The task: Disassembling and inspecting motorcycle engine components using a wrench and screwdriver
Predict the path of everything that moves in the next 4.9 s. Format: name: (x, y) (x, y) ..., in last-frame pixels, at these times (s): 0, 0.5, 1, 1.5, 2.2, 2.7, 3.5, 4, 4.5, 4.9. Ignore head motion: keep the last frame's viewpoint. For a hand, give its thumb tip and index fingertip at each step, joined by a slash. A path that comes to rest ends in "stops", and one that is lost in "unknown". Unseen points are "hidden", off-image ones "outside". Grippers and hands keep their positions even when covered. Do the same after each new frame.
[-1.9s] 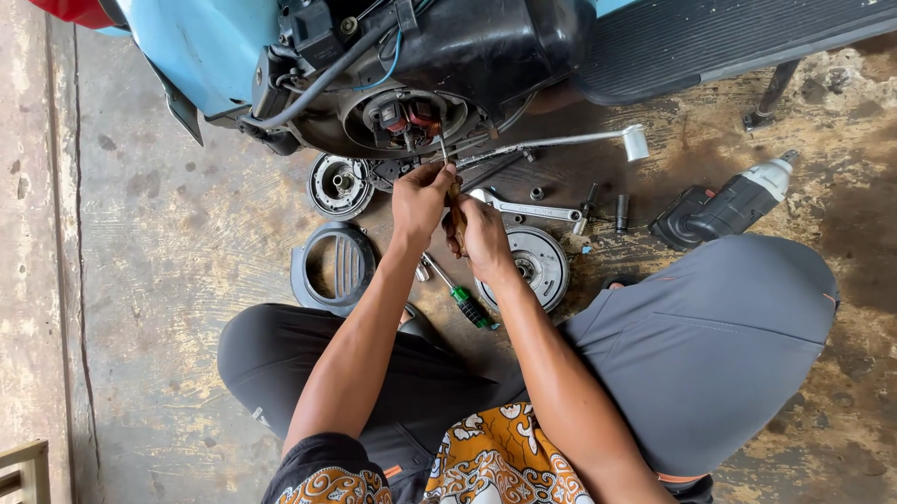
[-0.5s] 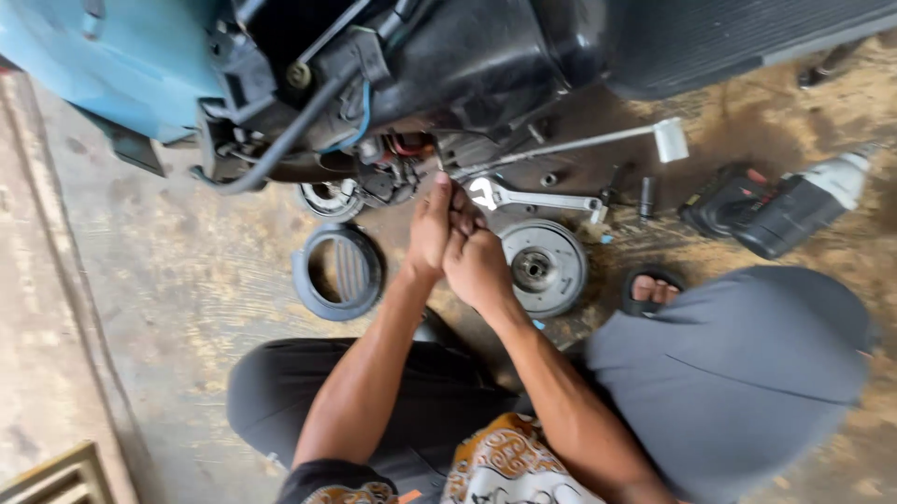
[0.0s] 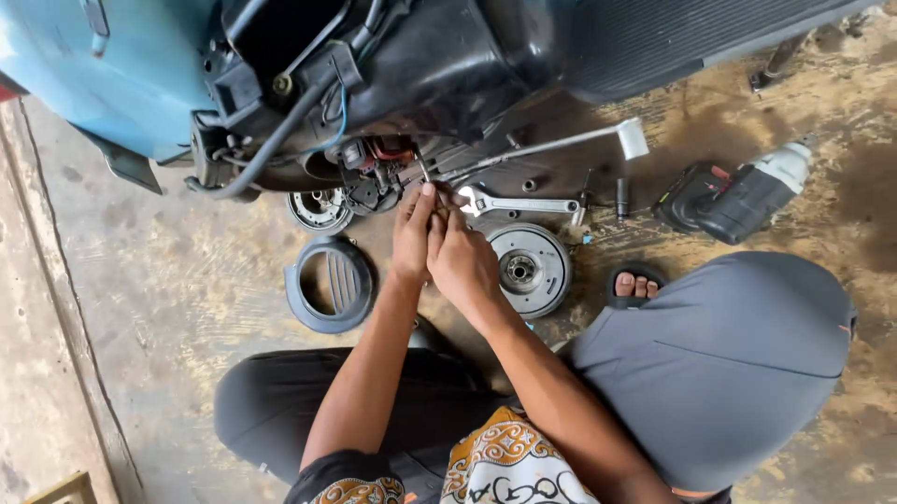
wooden-handled screwdriver: (437, 199) (441, 197) (451, 190) (462, 201) (481, 238) (466, 243) (452, 265) (457, 277) stops
left hand: (429, 182)/(445, 201) (434, 168)/(450, 175) (448, 157)/(456, 166) (435, 184)/(441, 182) (460, 249)/(464, 235) (442, 246)/(451, 238) (411, 270)/(413, 261) (393, 274)/(396, 261) (407, 271)/(408, 265) (408, 275)/(410, 267)
right hand: (429, 222)/(443, 226) (437, 223)/(432, 216) (445, 220)/(453, 191) (459, 230)/(463, 200) (467, 260)/(479, 239) (462, 263)/(471, 244) (458, 271)/(462, 264) (482, 253)/(476, 248) (474, 273)/(476, 267) (467, 261)/(466, 255)

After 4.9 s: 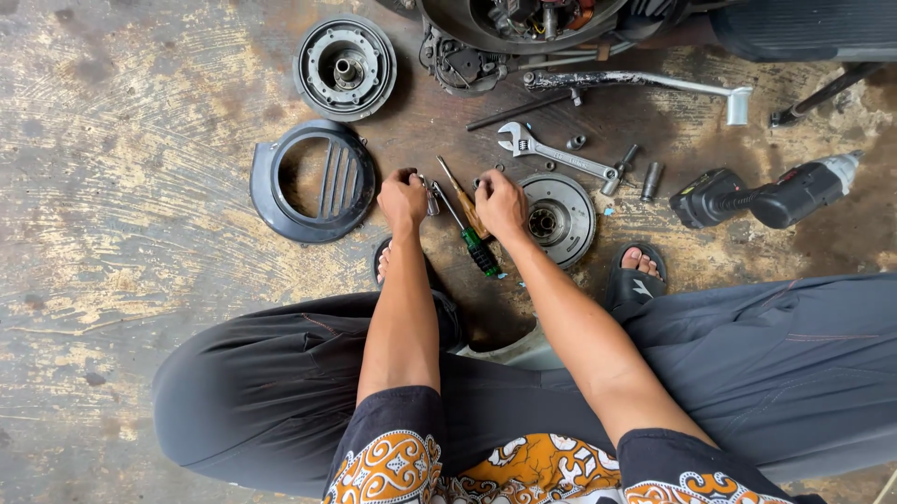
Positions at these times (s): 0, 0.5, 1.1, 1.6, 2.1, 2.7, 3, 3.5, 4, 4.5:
wooden-handled screwdriver: (464, 199) (464, 199) (464, 199) (464, 199) (464, 199) (464, 199) (464, 199) (468, 194) (492, 185) outside
left hand: (414, 180)/(415, 174) (415, 179)/(418, 174) (416, 178)/(421, 173) (406, 177)/(410, 172) (423, 164)/(426, 161) (417, 168)/(419, 162) (409, 169)/(412, 164) (412, 166)/(414, 161) (422, 111)/(431, 109) (476, 13)/(522, 42)
right hand: (481, 186)/(480, 181) (477, 135)/(483, 115) (478, 137)/(487, 133) (503, 146)/(503, 142) (516, 149)/(515, 149) (527, 153)/(527, 148) (473, 200)/(487, 203) (468, 217)/(481, 208) (503, 202)/(514, 183) outside

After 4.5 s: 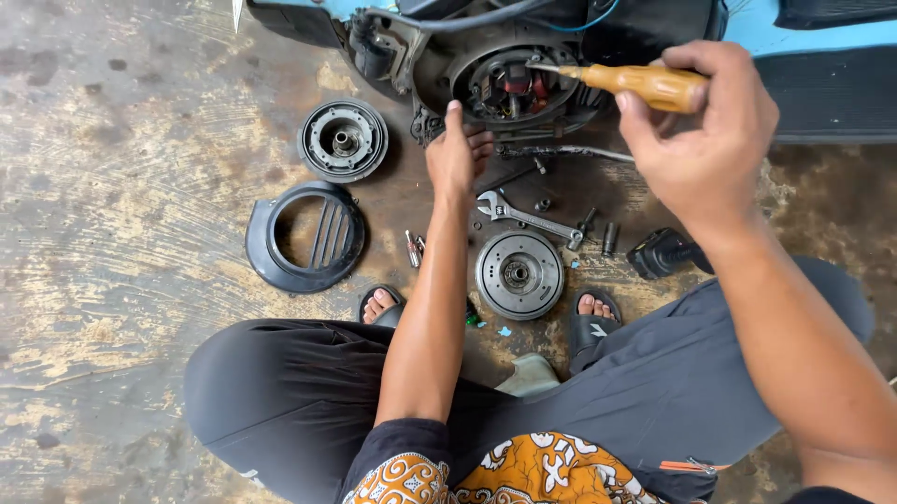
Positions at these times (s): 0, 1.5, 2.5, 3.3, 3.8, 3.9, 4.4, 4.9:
wooden-handled screwdriver: (617, 80) (540, 65) (566, 73) (530, 75) (532, 72) (531, 74) (556, 88) (532, 70)
left hand: (450, 107)/(482, 129) (465, 91)/(505, 111) (456, 98)/(497, 116) (434, 129)/(458, 140) (509, 101)/(506, 64) (504, 94)/(506, 75) (549, 120)/(540, 75) (531, 109)/(524, 64)
right hand: (630, 93)/(674, 55) (542, 64)/(577, 50) (583, 68)/(630, 58) (536, 69)/(571, 56) unknown

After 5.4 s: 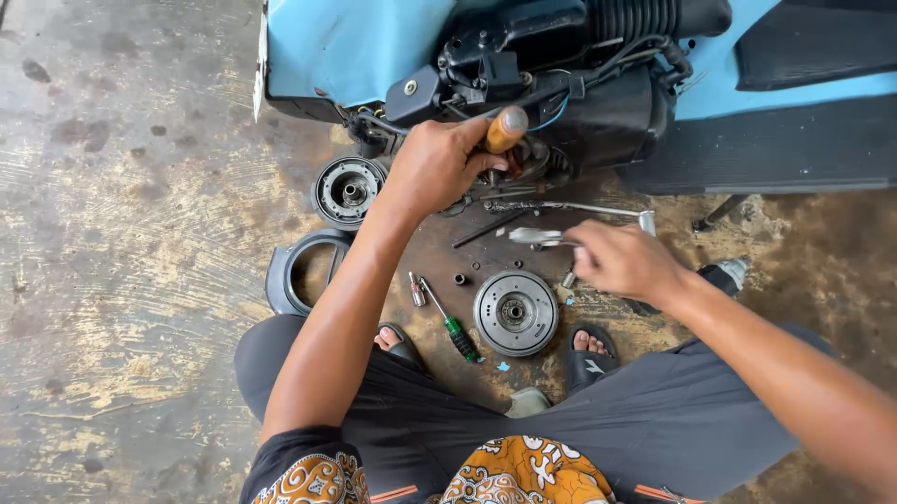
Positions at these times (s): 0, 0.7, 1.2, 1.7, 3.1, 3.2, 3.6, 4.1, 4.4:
silver adjustable wrench: (563, 241) (599, 174) (643, 155) (665, 155) (667, 148) (658, 151) (660, 157) (652, 159) (658, 162)
right hand: (580, 247)/(574, 236) (599, 181)/(595, 148) (600, 167)/(592, 139) (608, 160)/(601, 128) (619, 154)/(615, 123) (618, 156)/(615, 134) (619, 154)/(618, 117) (622, 150)/(621, 116) (615, 157)/(608, 122)

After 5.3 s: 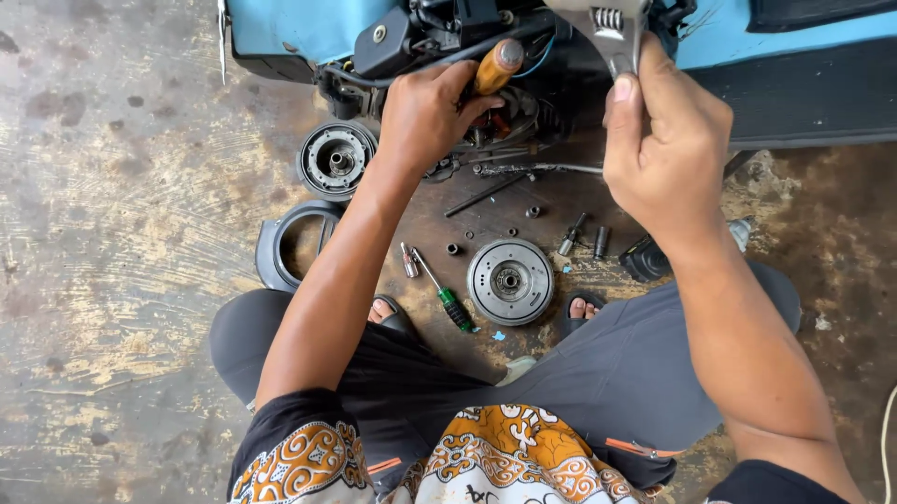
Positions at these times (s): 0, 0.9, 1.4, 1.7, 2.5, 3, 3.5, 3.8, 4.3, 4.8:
wooden-handled screwdriver: (489, 78) (491, 72) (402, 124) (367, 193) (392, 184) (394, 189) (405, 157) (414, 156) (387, 172) (396, 190)
silver adjustable wrench: (624, 67) (621, 69) (571, 140) (529, 180) (528, 199) (528, 193) (562, 197) (565, 202) (567, 211) (568, 193)
left hand: (495, 100)/(476, 74) (493, 99)/(471, 80) (420, 121)/(403, 111) (383, 189)/(371, 181) (409, 189)/(396, 179) (414, 199)/(400, 189) (434, 174)/(411, 152) (440, 172)/(415, 147) (409, 174)/(393, 166) (387, 170)/(378, 172)
right hand: (628, 79)/(624, 33) (611, 88)/(605, 50) (580, 118)/(561, 112) (540, 146)/(523, 146) (521, 160)/(510, 164) (528, 169)/(512, 168) (564, 181)/(546, 176) (566, 188)/(548, 180) (570, 170)/(553, 170) (567, 155)/(550, 175)

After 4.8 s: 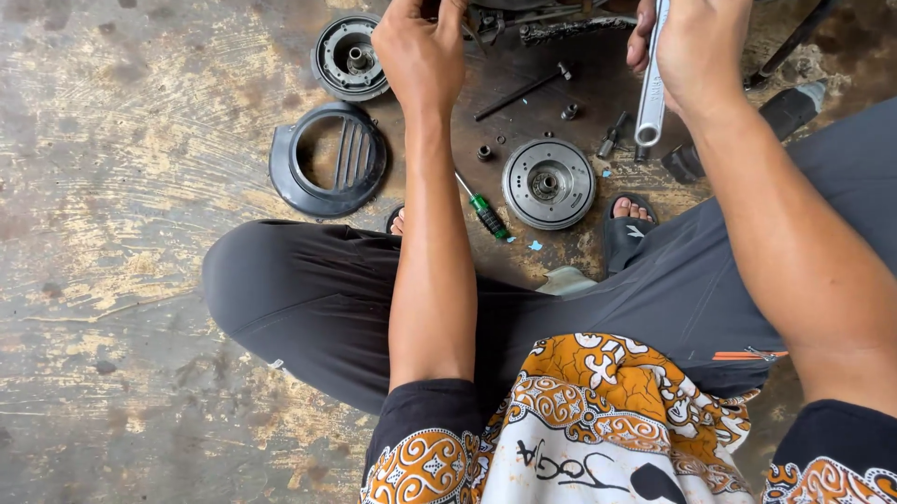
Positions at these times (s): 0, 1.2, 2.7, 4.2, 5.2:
wooden-handled screwdriver: (464, 24) (418, 118) (436, 171) (446, 120) (462, 94)
silver adjustable wrench: (657, 35) (542, 112) (489, 103) stops
left hand: outside/(443, 0) (434, 113)/(424, 129) (394, 185)/(391, 194) (388, 86)/(417, 92) (457, 65)/(460, 61)
right hand: outside/(645, 4) (534, 129)/(537, 123) (432, 172)/(440, 153) (444, 147)/(449, 142) (464, 112)/(456, 110)

